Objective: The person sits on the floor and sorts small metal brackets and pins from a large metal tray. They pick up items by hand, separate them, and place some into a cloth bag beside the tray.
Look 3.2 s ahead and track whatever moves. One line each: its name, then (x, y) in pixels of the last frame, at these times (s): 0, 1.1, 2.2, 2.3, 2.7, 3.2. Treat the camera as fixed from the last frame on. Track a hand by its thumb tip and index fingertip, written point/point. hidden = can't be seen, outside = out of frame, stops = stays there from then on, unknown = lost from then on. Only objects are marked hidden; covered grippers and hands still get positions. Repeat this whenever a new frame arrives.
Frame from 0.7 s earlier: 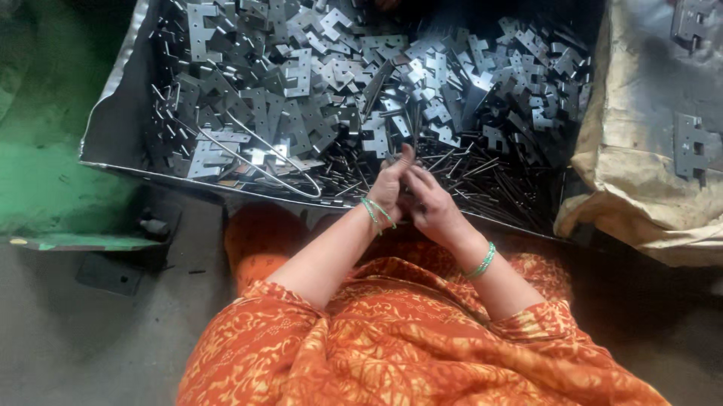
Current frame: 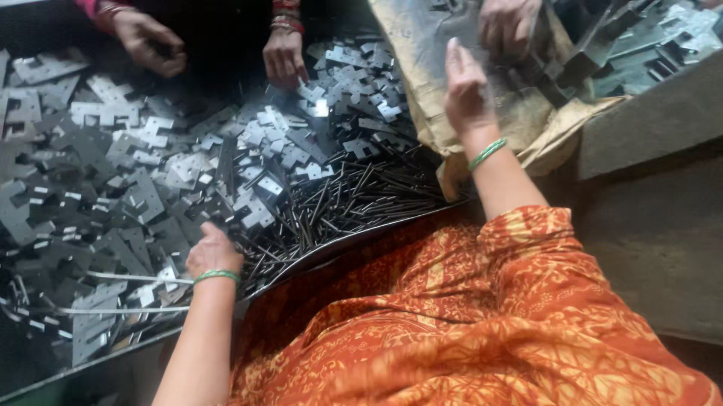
assembled steel hinge: hidden (282, 164) (451, 55) (477, 58) (455, 82) (455, 82)
left hand: (232, 245)/(208, 232) (290, 223)/(291, 223) (208, 230)/(202, 225) (210, 220)/(208, 223) (214, 217)/(221, 215) (226, 197)/(228, 187)
right hand: (469, 73)/(459, 38) (301, 164)/(290, 157) (469, 75)/(461, 43) (496, 82)/(496, 39) (282, 218)/(265, 206) (269, 217)/(259, 194)

